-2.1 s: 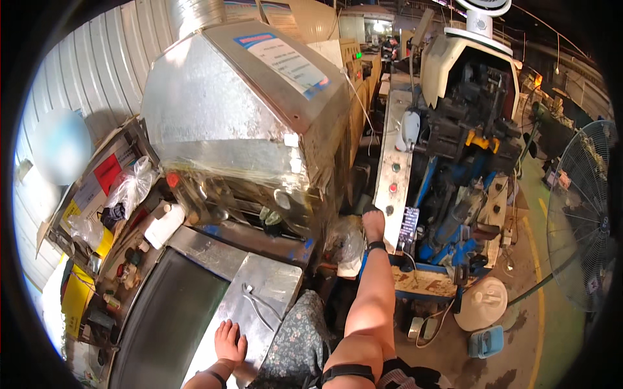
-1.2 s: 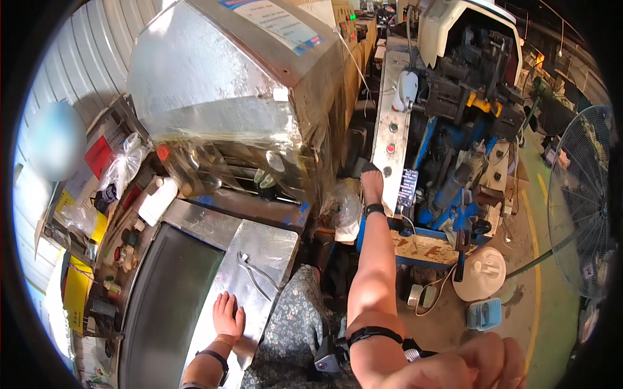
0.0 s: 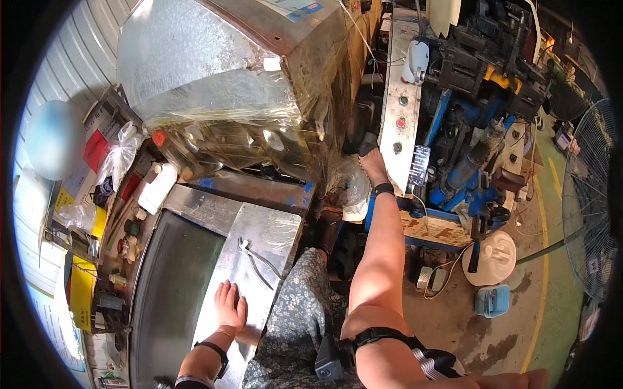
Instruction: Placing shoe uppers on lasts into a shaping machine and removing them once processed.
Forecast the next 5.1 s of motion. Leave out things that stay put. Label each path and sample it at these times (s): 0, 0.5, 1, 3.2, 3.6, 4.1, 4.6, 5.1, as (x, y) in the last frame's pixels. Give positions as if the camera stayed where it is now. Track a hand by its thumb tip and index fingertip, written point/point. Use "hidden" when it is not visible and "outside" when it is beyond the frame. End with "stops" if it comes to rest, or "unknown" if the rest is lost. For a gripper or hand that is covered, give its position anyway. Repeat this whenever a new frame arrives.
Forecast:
black shoe upper on a last with white insole: hidden hidden hidden (321, 351) (327, 343) (302, 336) (307, 335) (293, 328)
right hand: (363, 157)/(366, 153) (365, 156)/(364, 153) (365, 158)/(365, 154) (321, 346)/(312, 329) (327, 326)/(325, 310) (331, 304)/(320, 314) (307, 319)/(317, 318) (293, 316)/(309, 294)

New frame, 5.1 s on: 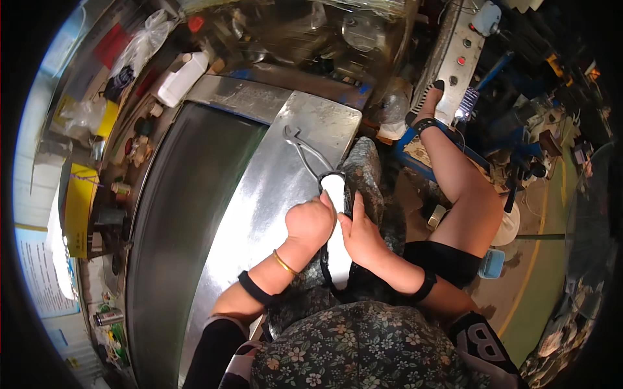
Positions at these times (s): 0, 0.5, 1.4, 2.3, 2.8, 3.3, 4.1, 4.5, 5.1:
black shoe upper on a last with white insole: (337, 233) (342, 231) (326, 217) (558, 100) (559, 105) (555, 99) hidden hidden hidden
left hand: (323, 199)/(316, 210) (305, 175)/(335, 176) (287, 190)/(300, 183) (329, 222)/(335, 223) (333, 219)/(338, 217) (322, 223)/(328, 218) (324, 223)/(330, 215) (184, 229)/(179, 224) (80, 179)/(78, 178)
right hand: (342, 218)/(359, 196) (358, 203)/(357, 195) (341, 254)/(343, 210) (549, 121)/(556, 105) (547, 127)/(558, 108) (546, 122)/(555, 104) unknown

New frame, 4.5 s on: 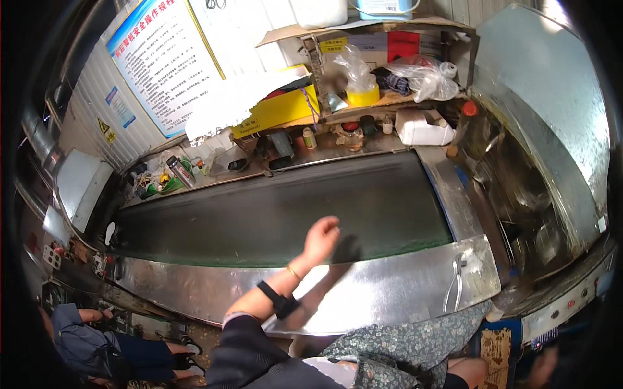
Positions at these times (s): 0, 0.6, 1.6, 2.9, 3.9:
left hand: (337, 230)/(336, 221) (300, 97)/(297, 93) (287, 86)/(288, 84) (303, 97)/(299, 98) (300, 88)/(294, 96)
right hand: (542, 355)/(549, 346) (457, 375)/(466, 366) (466, 371)/(467, 367) (457, 372)/(463, 366) (461, 366)/(464, 363)

